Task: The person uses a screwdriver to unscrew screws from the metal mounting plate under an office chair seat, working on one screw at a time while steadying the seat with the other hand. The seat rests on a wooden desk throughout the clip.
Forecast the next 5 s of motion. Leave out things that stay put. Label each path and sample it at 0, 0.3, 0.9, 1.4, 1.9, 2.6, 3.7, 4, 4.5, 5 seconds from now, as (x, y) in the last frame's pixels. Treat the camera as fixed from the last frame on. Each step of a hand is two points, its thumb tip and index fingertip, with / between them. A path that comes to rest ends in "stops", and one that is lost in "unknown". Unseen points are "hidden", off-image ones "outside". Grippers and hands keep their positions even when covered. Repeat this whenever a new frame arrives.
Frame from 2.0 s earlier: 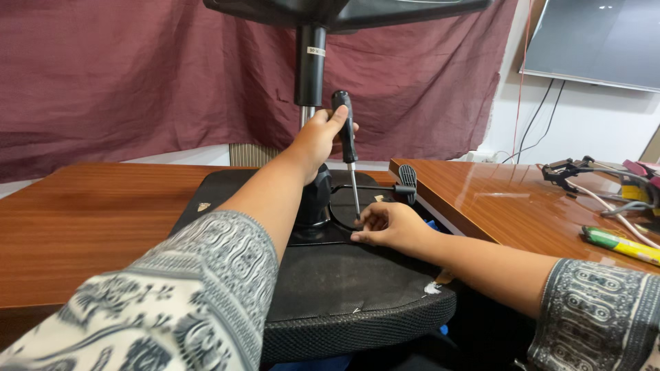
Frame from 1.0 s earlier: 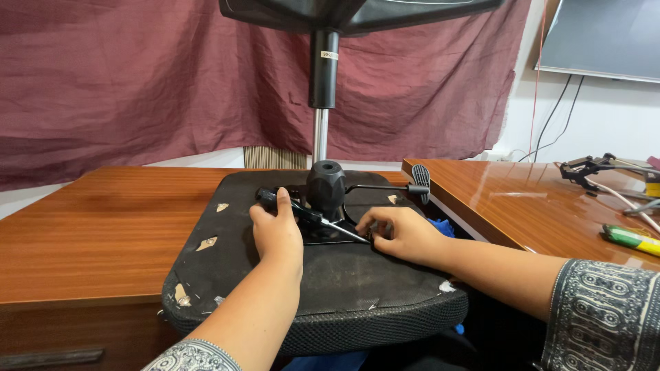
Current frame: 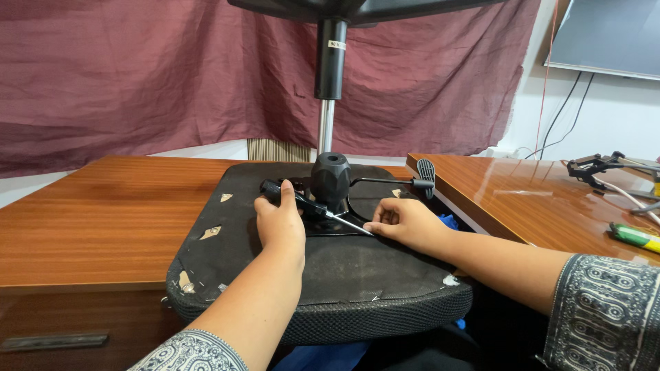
black-handled screwdriver: (316, 208) (314, 210) (314, 208) (315, 209) (315, 211) (313, 208) (446, 165) stops
left hand: (287, 182)/(283, 197) (286, 182)/(281, 198) (287, 182)/(284, 198) (286, 183)/(283, 199) (287, 183)/(283, 200) (285, 180)/(281, 192) (463, 177)/(429, 149) (436, 220)/(432, 207) (428, 219)/(428, 219) (431, 216)/(430, 211)
right hand: (366, 229)/(379, 229) (369, 232)/(366, 227) (379, 231)/(356, 222) (380, 232)/(373, 227) (381, 225)/(374, 219) (406, 195)/(394, 195) (456, 137)/(448, 113) (457, 129)/(453, 112) (449, 124)/(449, 105) (450, 121)/(451, 108)

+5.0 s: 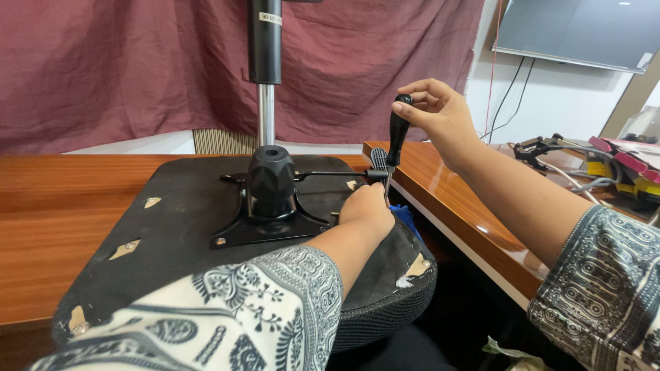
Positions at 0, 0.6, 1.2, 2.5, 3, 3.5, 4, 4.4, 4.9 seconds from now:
black-handled screwdriver: (394, 154) (394, 157) (391, 159) (390, 156) (353, 158) (328, 168) (339, 167) (335, 170) (335, 171)
left hand: (385, 208)/(384, 203) (386, 214)/(383, 208) (387, 214)/(382, 209) (388, 214)/(379, 209) (338, 217)/(333, 214) (330, 226)/(322, 221) (338, 137)/(314, 118) (343, 100)/(355, 117) (338, 88)/(356, 124)
right hand: (399, 108)/(399, 94) (396, 110)/(406, 101) (399, 108)/(397, 102) (401, 118)/(397, 97) (373, 119)/(373, 89) (330, 118)/(330, 107) (351, 113)/(345, 107) (349, 117)/(348, 102) (338, 148)/(338, 103)

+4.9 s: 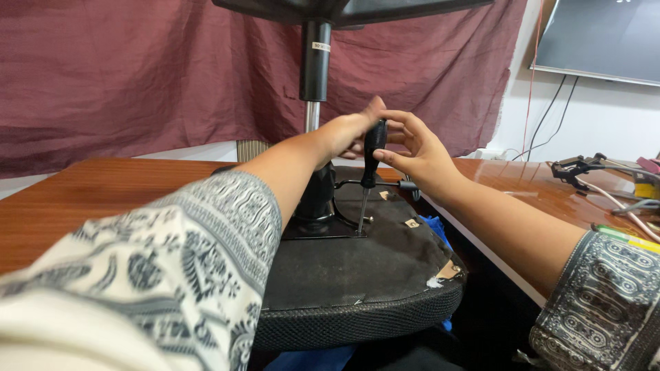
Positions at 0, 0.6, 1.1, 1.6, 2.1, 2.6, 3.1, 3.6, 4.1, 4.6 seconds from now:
left hand: (374, 100)/(390, 133) (373, 114)/(393, 114) (373, 110)/(377, 116) (375, 106)/(382, 116) (376, 117)/(380, 120) (378, 120)/(376, 119) (374, 116)/(371, 119) (378, 117)/(379, 123) (377, 115)/(379, 124) (379, 115)/(382, 117)
right hand: (374, 154)/(375, 114) (372, 172)/(351, 178) (374, 175)/(367, 179) (375, 175)/(349, 179) (378, 170)/(348, 178) (379, 168)/(349, 178) (380, 168)/(350, 180) (375, 171)/(348, 180) (376, 174)/(350, 178) (368, 164)/(362, 150)

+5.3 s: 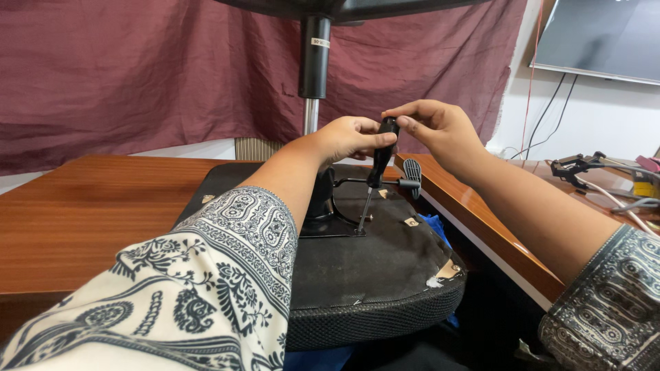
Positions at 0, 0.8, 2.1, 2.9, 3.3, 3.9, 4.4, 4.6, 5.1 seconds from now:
left hand: (397, 137)/(392, 146) (397, 129)/(394, 145) (389, 112)/(383, 140) (389, 117)/(382, 146) (384, 110)/(384, 140) (382, 128)/(376, 135) (379, 120)/(383, 136) (385, 117)/(385, 137) (383, 123)/(380, 137)
right hand: (399, 120)/(388, 115) (395, 119)/(387, 113) (393, 129)/(389, 117) (384, 147)/(390, 119) (387, 144)/(390, 121) (386, 150)/(390, 117) stops

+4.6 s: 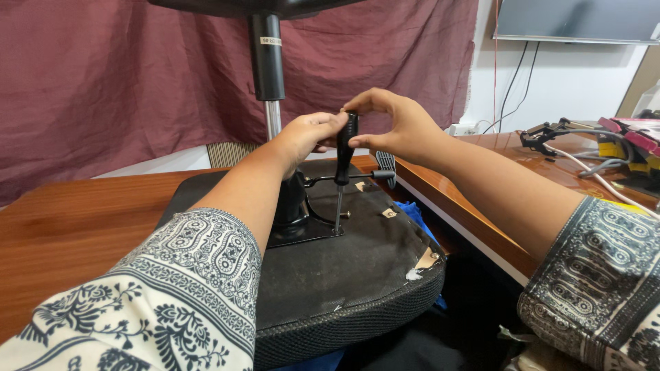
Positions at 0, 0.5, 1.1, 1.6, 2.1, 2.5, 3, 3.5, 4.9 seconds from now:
left hand: (348, 111)/(353, 131) (347, 117)/(347, 131) (343, 104)/(356, 125) (347, 113)/(350, 128) (343, 107)/(350, 131) (341, 105)/(351, 129) (341, 104)/(352, 128) (347, 112)/(347, 131) (338, 102)/(349, 130)
right hand: (351, 148)/(348, 109) (349, 145)/(347, 109) (351, 137)/(347, 107) (349, 138)/(347, 110) (347, 134)/(345, 108) (346, 138)/(345, 109) (351, 140)/(346, 110) (350, 141)/(348, 111) (348, 131)/(346, 110)

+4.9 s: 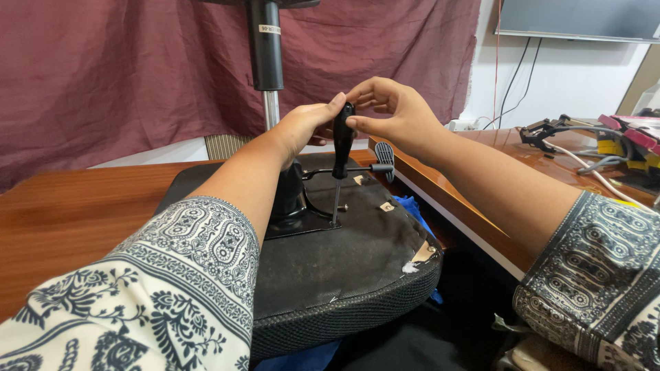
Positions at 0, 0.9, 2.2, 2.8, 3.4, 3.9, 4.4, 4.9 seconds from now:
left hand: (340, 96)/(350, 125) (343, 99)/(353, 124) (351, 111)/(355, 128) (354, 121)/(357, 131) (350, 111)/(356, 129) stops
right hand: (349, 125)/(348, 104) (354, 114)/(346, 96) (359, 102)/(360, 101) (358, 110)/(353, 105) (358, 108)/(351, 102) (357, 105)/(350, 99) (340, 146)/(348, 104) (340, 143)/(348, 99)

